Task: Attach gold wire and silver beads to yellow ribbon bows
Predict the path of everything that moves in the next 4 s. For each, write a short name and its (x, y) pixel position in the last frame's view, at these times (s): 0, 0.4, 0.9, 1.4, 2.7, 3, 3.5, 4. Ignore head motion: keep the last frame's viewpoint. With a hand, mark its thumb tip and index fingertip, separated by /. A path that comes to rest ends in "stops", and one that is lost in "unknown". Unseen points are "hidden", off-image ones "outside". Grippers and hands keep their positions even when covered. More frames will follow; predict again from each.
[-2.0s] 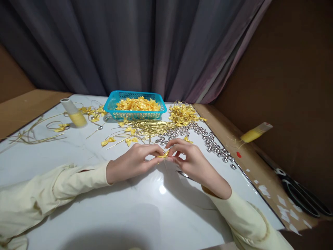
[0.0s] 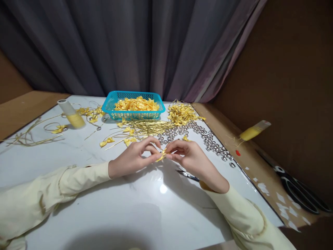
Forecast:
thin needle with yellow thread: hidden hidden hidden hidden hidden (167, 152) (196, 128) hidden
right hand: (167, 155)/(166, 156) (163, 158)/(165, 157) (159, 154)/(166, 155) (165, 154)/(163, 150) (161, 157)/(162, 159) (169, 151)/(171, 154) (194, 128)/(196, 131) (163, 163)/(168, 152)

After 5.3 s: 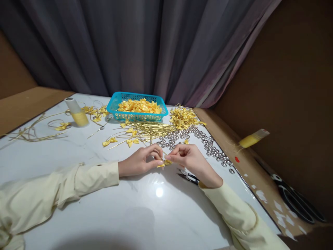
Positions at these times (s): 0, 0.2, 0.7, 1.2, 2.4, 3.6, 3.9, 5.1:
yellow ribbon bow with gold wire: (165, 163) (164, 164) (165, 163) (165, 161) (164, 162) (165, 159) (164, 155) (160, 147)
left hand: (164, 162)/(162, 159) (164, 162)/(162, 158) (164, 161)/(164, 156) (163, 160)/(164, 155) (162, 161)/(165, 158) (163, 159)/(164, 159) (162, 155)/(162, 155) (160, 147)/(158, 145)
right hand: (163, 156)/(173, 160) (162, 158)/(172, 161) (164, 159)/(173, 161) (170, 159)/(171, 163) (173, 159)/(172, 167) (172, 160)/(169, 163) (172, 156)/(168, 156) (164, 154)/(161, 146)

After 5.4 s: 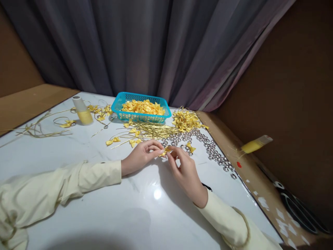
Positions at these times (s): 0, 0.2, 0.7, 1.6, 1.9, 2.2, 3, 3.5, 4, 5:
yellow ribbon bow with gold wire: (165, 151) (165, 153) (166, 153) (164, 147) (161, 144) (161, 145) (159, 144) (160, 144) (160, 148) (171, 167)
thin needle with yellow thread: hidden hidden hidden (173, 166) (194, 160) (207, 139) (225, 172) (224, 150) (228, 162) (174, 164)
left hand: (165, 151)/(164, 150) (165, 152)/(164, 151) (163, 153)/(164, 153) (161, 149)/(161, 147) (160, 145)/(159, 144) (160, 146)/(162, 143) (157, 145)/(161, 146) (157, 146)/(162, 148) (157, 149)/(162, 151) (171, 165)/(172, 155)
right hand: (169, 154)/(165, 150) (168, 154)/(166, 152) (167, 157)/(168, 158) (171, 165)/(186, 183) (193, 159)/(206, 177) (209, 137)/(204, 146) (232, 175)/(224, 162) (228, 152)/(231, 143) (243, 159)/(236, 158) (179, 168)/(173, 164)

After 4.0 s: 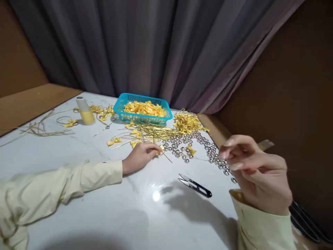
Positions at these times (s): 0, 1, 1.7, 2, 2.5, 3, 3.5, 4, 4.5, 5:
yellow ribbon bow with gold wire: (160, 149) (171, 169) (169, 171) (170, 169) (170, 168) (169, 169) (168, 155) (162, 144) (164, 146) (160, 153)
thin needle with yellow thread: (229, 167) (174, 167) (173, 168) (174, 167) (174, 167) (174, 168) (224, 151) (226, 154) (200, 154) (219, 140)
left hand: (157, 151)/(163, 153) (171, 167)/(172, 157) (172, 168)/(172, 159) (172, 167)/(172, 158) (173, 167)/(172, 159) (173, 167)/(171, 160) (166, 154)/(167, 152) (162, 145)/(160, 143) (162, 146)/(160, 142) (164, 148)/(161, 145)
right hand: (244, 164)/(236, 163) (179, 171)/(174, 166) (179, 171)/(173, 172) (182, 171)/(174, 172) (182, 171)/(174, 171) (181, 172)/(174, 171) (228, 152)/(218, 150) (222, 155)/(212, 143) (203, 155)/(202, 165) (225, 143)/(220, 141)

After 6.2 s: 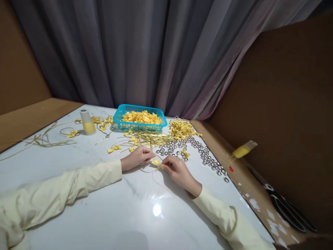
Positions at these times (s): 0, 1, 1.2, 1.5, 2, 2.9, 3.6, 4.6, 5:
yellow ribbon bow with gold wire: (156, 162) (158, 166) (161, 167) (156, 166) (156, 167) (153, 159) (153, 154) stops
thin needle with yellow thread: (161, 164) hidden hidden hidden hidden (175, 181) (221, 180) (206, 164) (213, 175)
left hand: (160, 155)/(147, 161) (156, 166)/(159, 174) (156, 164)/(158, 174) (157, 160)/(152, 171) (159, 165)/(160, 161) (155, 159)/(156, 160) (150, 157)/(157, 158) stops
right hand: (161, 164)/(162, 168) (162, 167)/(164, 173) (165, 163)/(169, 172) (159, 171)/(160, 169) (158, 176)/(160, 178) (176, 182)/(173, 181) (222, 177)/(213, 168) (209, 163)/(204, 169) (235, 165)/(228, 170)

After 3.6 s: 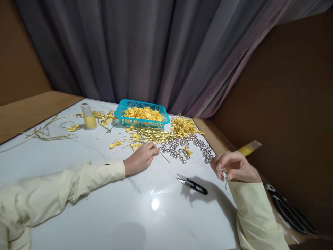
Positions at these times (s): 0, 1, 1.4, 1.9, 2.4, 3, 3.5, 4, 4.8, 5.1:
thin needle with yellow thread: (226, 181) (211, 164) (218, 175) (195, 144) (169, 160) (168, 158) (169, 165) (168, 167) (167, 171) (167, 172)
left hand: (152, 154)/(159, 156) (152, 155)/(159, 157) (152, 155)/(158, 156) (159, 162)/(170, 155) (163, 167)/(171, 168) (164, 154)/(167, 157) (164, 161)/(162, 165) (165, 161)/(165, 167) (166, 174)/(166, 180) (166, 174)/(166, 180)
right hand: (228, 177)/(218, 168) (214, 163)/(208, 169) (242, 165)/(234, 171) (199, 148)/(193, 144) (172, 156)/(167, 155) (173, 163)/(169, 160) (172, 164)/(169, 163) (173, 167)/(172, 170) (170, 171)/(171, 175) (170, 171)/(170, 175)

